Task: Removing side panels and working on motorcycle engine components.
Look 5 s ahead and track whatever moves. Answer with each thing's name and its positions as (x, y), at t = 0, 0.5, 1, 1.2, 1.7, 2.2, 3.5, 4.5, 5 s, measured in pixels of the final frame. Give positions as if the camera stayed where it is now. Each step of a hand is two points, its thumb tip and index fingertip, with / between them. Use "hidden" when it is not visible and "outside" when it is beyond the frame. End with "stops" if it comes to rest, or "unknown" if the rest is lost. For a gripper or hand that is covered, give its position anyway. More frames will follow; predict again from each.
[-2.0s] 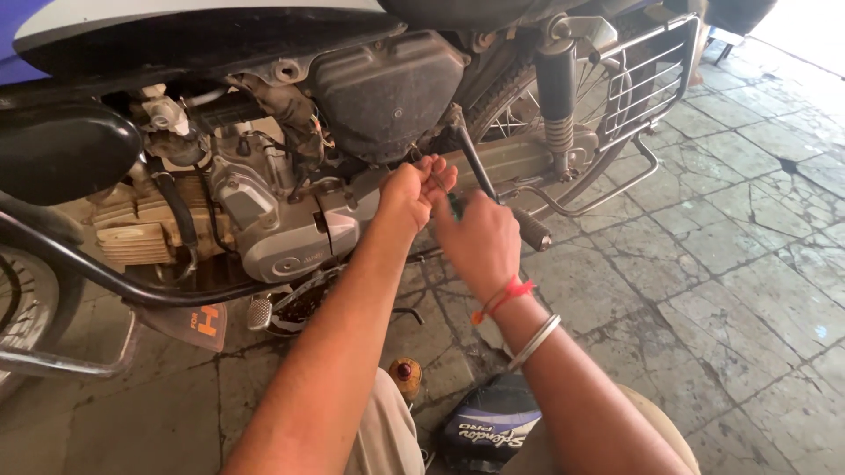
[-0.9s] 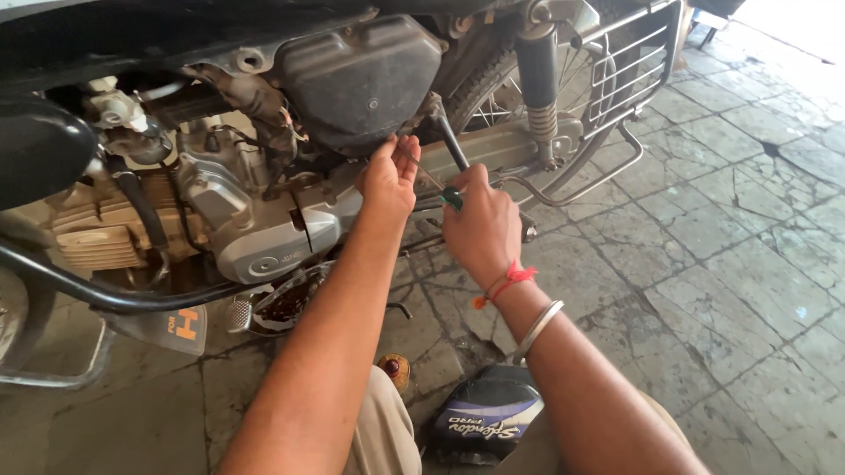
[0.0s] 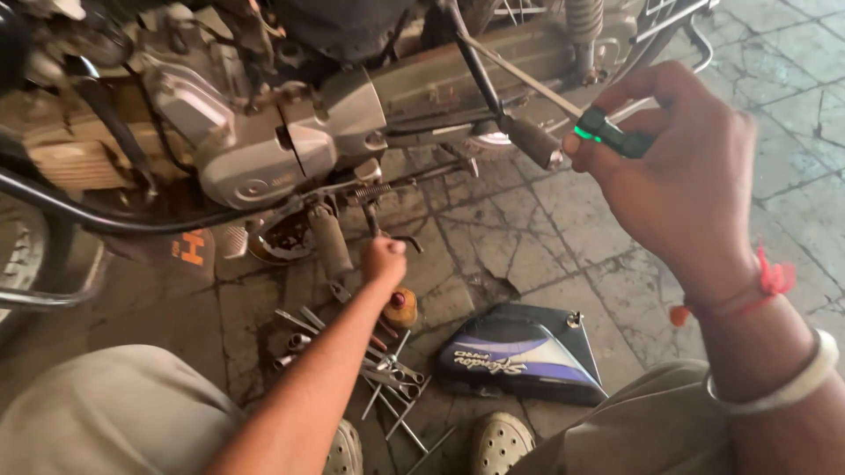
green-handled screwdriver: (570, 113) (548, 134) (578, 91) (587, 59) outside outside outside outside outside
left hand: (399, 245)/(398, 248) (374, 294)/(364, 291) (414, 175)/(407, 176) (427, 103)/(430, 108) outside outside outside outside outside
right hand: (572, 142)/(613, 107) (549, 158)/(582, 130) (575, 124)/(607, 95) (583, 98)/(613, 54) outside outside outside outside outside

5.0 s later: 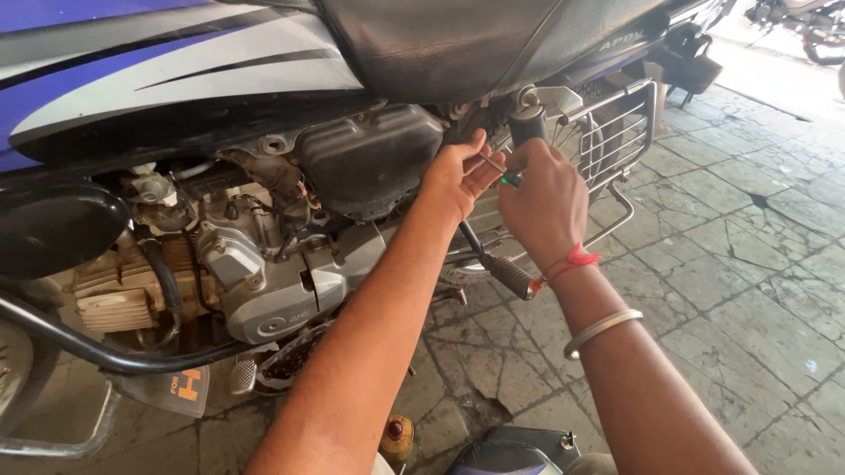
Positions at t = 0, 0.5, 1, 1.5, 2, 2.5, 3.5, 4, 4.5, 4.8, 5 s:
green-handled screwdriver: (502, 172) (503, 163) (506, 163) (505, 164) (509, 162) (505, 170) (519, 166) (546, 165) (578, 193) (560, 189) (551, 187)
left hand: (478, 140)/(483, 136) (477, 133)/(475, 139) (473, 138)/(480, 136) (470, 144)/(479, 137) (474, 142)/(481, 136) (476, 144)/(483, 135) (448, 130)/(447, 132) (452, 162)/(441, 160) (412, 387)/(421, 381) (372, 412)/(369, 403) (359, 418)/(352, 417)
right hand: (505, 181)/(515, 162) (501, 172)/(517, 165) (503, 168)/(518, 163) (501, 168)/(517, 158) (512, 169)/(524, 167) (512, 181)/(522, 167) (527, 178)/(544, 159) (553, 183)/(582, 167) (581, 216)/(593, 209) unknown

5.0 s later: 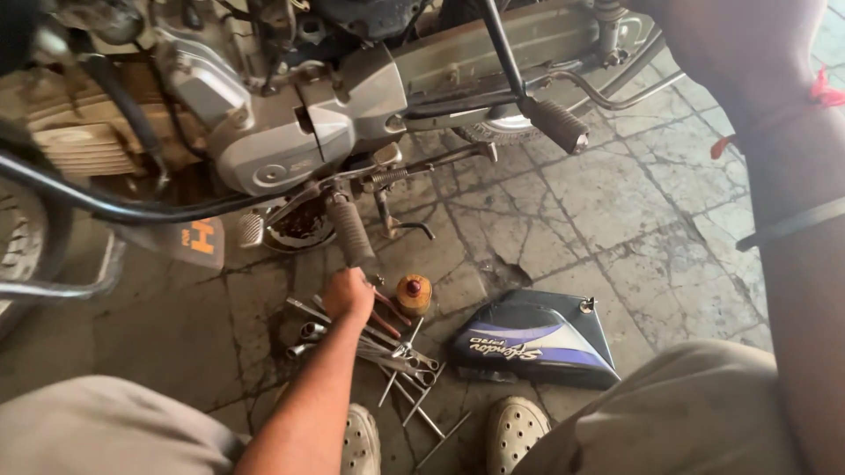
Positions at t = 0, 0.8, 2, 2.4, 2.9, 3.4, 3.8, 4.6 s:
left hand: (371, 281)/(364, 280) (425, 302)/(418, 283) outside outside outside outside outside outside
right hand: outside/(673, 6) outside outside outside outside outside outside outside

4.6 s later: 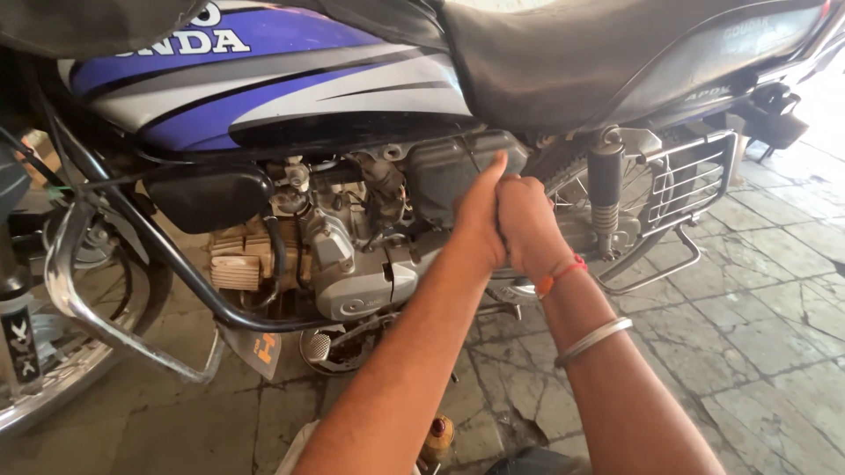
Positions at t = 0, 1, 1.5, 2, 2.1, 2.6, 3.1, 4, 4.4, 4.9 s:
green-handled screwdriver: (488, 183) (490, 191) (491, 182) (474, 175) (471, 174) (476, 182) (469, 170) (483, 185) (485, 185) (469, 190)
left hand: (509, 156)/(514, 180) (512, 160)/(511, 193) (510, 171)/(545, 189) (483, 166)/(494, 170) (479, 167)/(489, 170) (479, 177)/(492, 179) (479, 150)/(504, 143) (502, 153)/(531, 186) (509, 175)/(542, 188) (485, 182)/(507, 193)
right hand: (504, 183)/(490, 193) (500, 186)/(496, 201) (506, 187)/(517, 202) (498, 192)/(515, 206) (489, 191)/(507, 204) (478, 187)/(500, 200) (491, 184)/(493, 199) (499, 193)/(494, 205) (503, 193)/(508, 213) (488, 194)/(501, 217)

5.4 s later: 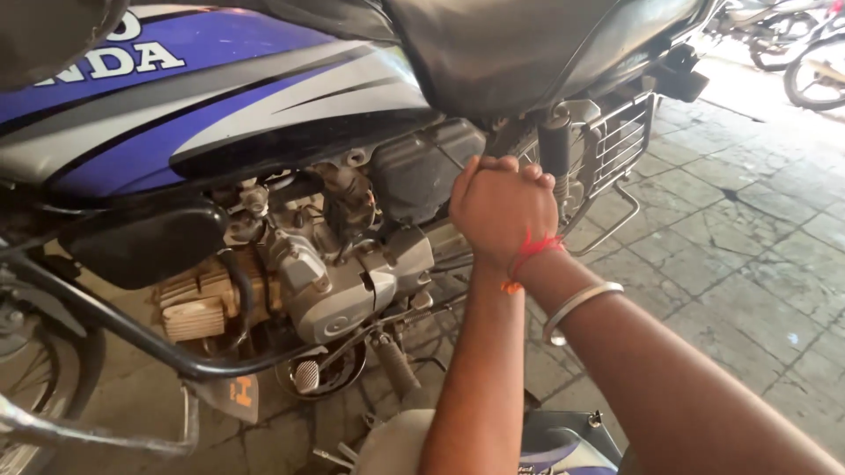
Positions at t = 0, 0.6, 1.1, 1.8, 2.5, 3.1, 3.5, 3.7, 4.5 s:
green-handled screwdriver: (465, 172) (440, 231) (412, 237) (409, 237) (409, 223) (400, 209) (405, 216) (409, 226) (408, 227)
left hand: (468, 160)/(488, 162) (402, 175)/(416, 183) (382, 183)/(391, 196) (382, 179)/(390, 195) (407, 201)/(421, 220) (402, 195)/(422, 203) (384, 192)/(387, 195) (382, 193)/(385, 193) (380, 184)/(385, 185)
right hand: (473, 165)/(486, 182) (448, 232)/(435, 244) (419, 243)/(406, 228) (416, 240)/(405, 229) (420, 207)/(422, 218) (415, 226)/(421, 230) (429, 240)/(421, 212) (405, 245)/(416, 228) (417, 261)/(426, 235)

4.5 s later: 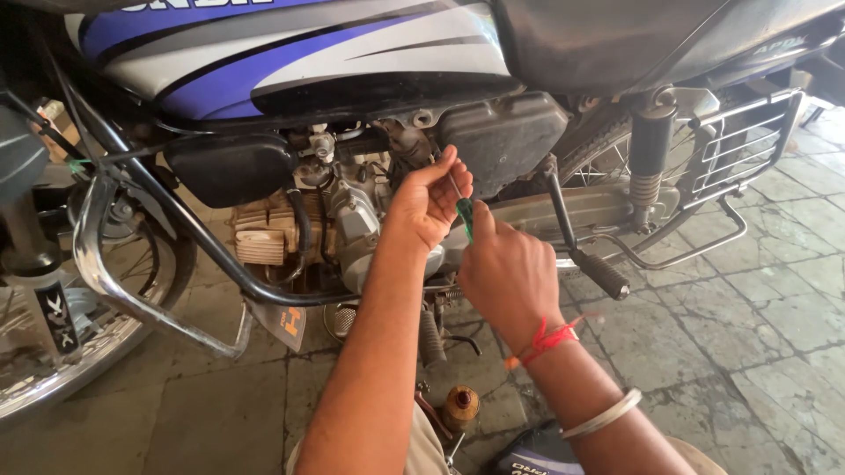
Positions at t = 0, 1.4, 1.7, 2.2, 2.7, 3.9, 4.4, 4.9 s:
left hand: (446, 154)/(451, 156) (446, 153)/(463, 150) (449, 153)/(456, 156) (453, 156)/(455, 160) (453, 154)/(456, 156) (442, 153)/(445, 157) (419, 155)/(416, 137) (428, 146)/(420, 128)
right hand: (463, 240)/(480, 215) (483, 201)/(457, 216) (474, 198)/(458, 212) (468, 204)/(462, 213) (469, 209)/(491, 191) (464, 227)/(469, 208) (474, 221)/(489, 178) (466, 218)/(483, 199)

